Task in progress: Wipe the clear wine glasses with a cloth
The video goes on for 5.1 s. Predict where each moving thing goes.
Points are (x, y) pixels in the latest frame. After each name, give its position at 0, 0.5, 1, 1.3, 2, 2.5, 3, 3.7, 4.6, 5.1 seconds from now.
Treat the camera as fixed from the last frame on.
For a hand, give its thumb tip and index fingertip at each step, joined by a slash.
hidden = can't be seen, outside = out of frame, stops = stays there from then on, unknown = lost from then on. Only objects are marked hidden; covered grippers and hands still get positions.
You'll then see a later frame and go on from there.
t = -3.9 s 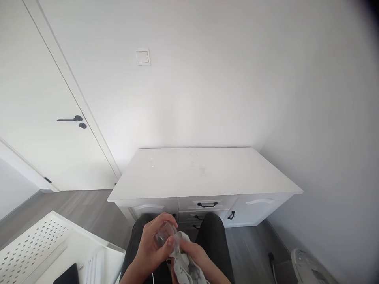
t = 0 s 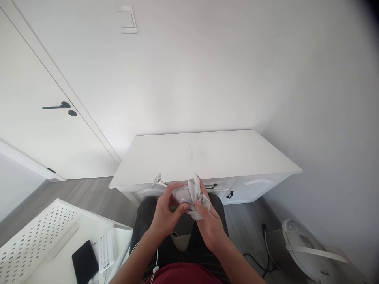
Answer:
white cloth: (194, 197) (193, 196) (194, 205) (198, 194) (200, 211) (208, 216) (204, 212) (202, 218) (195, 211) (176, 206)
clear wine glass: (176, 192) (180, 190) (177, 198) (186, 196) (193, 213) (198, 224) (197, 217) (198, 222) (199, 219) (185, 197)
left hand: (189, 203)/(185, 187) (191, 198)/(187, 185) (188, 201)/(185, 194) (190, 204)/(186, 187) (189, 216)/(187, 225) (191, 220)/(192, 247) (195, 221)/(190, 233) (191, 222)/(185, 239) (189, 220)/(184, 233) (181, 203)/(184, 198)
right hand: (198, 197)/(199, 177) (199, 196)/(194, 183) (191, 219)/(187, 196) (200, 199)/(201, 186) (200, 217)/(196, 199) (207, 223)/(202, 213) (224, 199)/(204, 190) (205, 210)/(193, 200) (213, 192)/(187, 197) (185, 209)/(176, 202)

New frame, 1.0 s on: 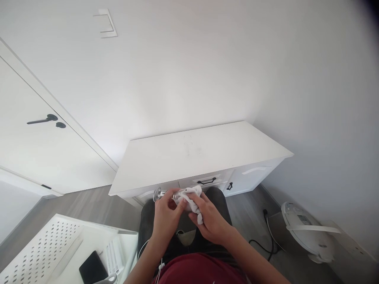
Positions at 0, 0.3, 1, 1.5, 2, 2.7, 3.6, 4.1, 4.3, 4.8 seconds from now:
white cloth: (192, 200) (196, 190) (199, 205) (208, 209) (202, 206) (201, 212) (194, 206) (175, 204) (180, 206) (178, 234)
clear wine glass: (176, 196) (184, 194) (193, 210) (198, 219) (197, 212) (198, 217) (199, 213) (184, 195) (186, 193) (177, 203)
left hand: (187, 197)/(184, 192) (189, 200)/(184, 185) (190, 213)/(189, 221) (191, 215)/(195, 241) (195, 216)/(192, 228) (191, 217)/(188, 234) (189, 216)/(186, 229) (180, 200)/(184, 196) (182, 201)/(181, 195) (171, 194)/(177, 188)
right hand: (191, 215)/(185, 193) (198, 194)/(198, 182) (200, 212)/(195, 195) (208, 216)/(202, 207) (221, 191)/(201, 185) (203, 203)/(191, 196) (209, 185)/(185, 194) (184, 206)/(176, 201) (183, 204)/(180, 200) (185, 218)/(176, 224)

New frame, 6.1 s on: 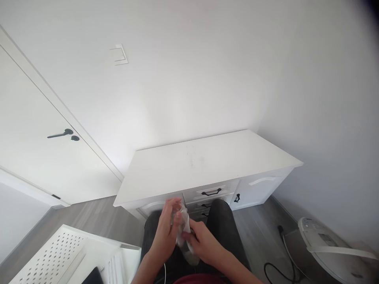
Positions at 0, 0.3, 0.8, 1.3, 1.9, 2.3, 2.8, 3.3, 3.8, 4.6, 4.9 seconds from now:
white cloth: (184, 229) (200, 214) (203, 222) (205, 200) (208, 182) (206, 183) (199, 184) (173, 181) (167, 181) (194, 176) (179, 178)
clear wine glass: (191, 161) (191, 161) (191, 161) (191, 161) (191, 161) (191, 157) (175, 157) (145, 165) (144, 166) (146, 166) (148, 167)
clear wine glass: (178, 216) (187, 215) (195, 201) (207, 179) (208, 167) (205, 165) (196, 167) (166, 164) (158, 163) stops
clear wine glass: (190, 153) (190, 153) (190, 153) (190, 153) (190, 153) (189, 148) (174, 149) (142, 156) (142, 156) (142, 158) (143, 161)
clear wine glass: (201, 159) (201, 159) (201, 159) (201, 159) (201, 159) (201, 159) (201, 159) (201, 159) (201, 159) (194, 155) (174, 157)
left hand: (178, 211)/(181, 201) (182, 215)/(185, 201) (199, 200)/(197, 189) (211, 184)/(204, 170) (191, 166)/(189, 161) (193, 166)/(194, 163) (177, 165)/(179, 164) (150, 172)/(152, 168) (149, 172)/(151, 168) (147, 176)/(147, 170) (146, 180)/(145, 173)
right hand: (183, 235)/(181, 236) (204, 216)/(199, 217) (204, 215)/(199, 204) (209, 183)/(206, 182) (204, 173)/(205, 173) (203, 174)/(201, 170) (195, 174)/(195, 175) (166, 170)/(167, 171) (160, 171)/(161, 167) (193, 166)/(193, 161) (177, 168)/(175, 163)

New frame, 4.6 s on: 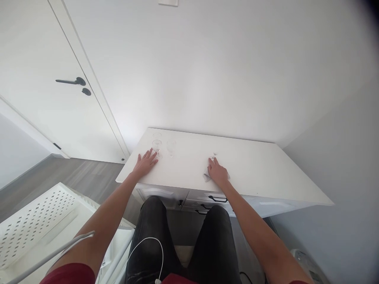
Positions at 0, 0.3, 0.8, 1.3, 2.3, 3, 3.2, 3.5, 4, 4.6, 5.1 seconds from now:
white cloth: (207, 176) (190, 172) (180, 171) (183, 189) (170, 168) (208, 220) (204, 218) (205, 205) (203, 221) (199, 234) (203, 233)
clear wine glass: (172, 148) (172, 148) (172, 148) (172, 148) (174, 154) (186, 198) (181, 190) (186, 189) (189, 199) (190, 206) (187, 209)
clear wine glass: (214, 153) (192, 149) (181, 147) (181, 150) stops
left hand: (157, 160)/(158, 153) (155, 164)/(155, 155) (155, 164)/(155, 157) (153, 165)/(152, 160) (146, 163)/(150, 160) (185, 188)/(190, 186) (185, 188)/(186, 181) (192, 193)/(189, 181) (201, 213)/(200, 197) (198, 225)/(201, 201) (197, 216)/(195, 199)
right hand: (210, 165)/(210, 158) (191, 162)/(189, 155) (183, 160)/(181, 153) (186, 175)/(184, 173) (175, 157)/(173, 159) (220, 201)/(208, 203) (220, 206)/(212, 207) (206, 212)/(204, 195) (202, 237)/(213, 199) (213, 229)/(212, 197) (207, 233)/(211, 200)

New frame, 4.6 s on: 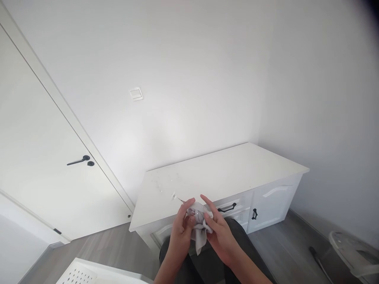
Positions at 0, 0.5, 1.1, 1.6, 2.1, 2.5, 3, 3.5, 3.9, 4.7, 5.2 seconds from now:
white cloth: (200, 225) (201, 222) (202, 221) (205, 221) (212, 214) (216, 213) (209, 206) (208, 222) (196, 205) (200, 213) (212, 206)
clear wine glass: (191, 211) (190, 215) (188, 215) (193, 217) (204, 211) (208, 214) (205, 212) (217, 226) (195, 211) (192, 210) (210, 217)
left hand: (194, 215)/(194, 201) (192, 211)/(191, 204) (191, 209)/(193, 208) (192, 211)/(194, 208) (193, 214)/(192, 208) (199, 222)/(200, 231) (208, 222)/(209, 238) (208, 235)/(209, 241) (205, 221)/(206, 235) (200, 222)/(204, 232) (215, 233)/(216, 251)
right hand: (204, 214)/(202, 197) (202, 218)/(201, 199) (199, 224)/(195, 212) (205, 217)/(200, 210) (212, 212)/(208, 204) (221, 201)/(220, 191) (217, 205)/(205, 195) (211, 202)/(209, 209) (202, 217)/(193, 204) (198, 223)/(194, 206) (214, 200)/(207, 196)

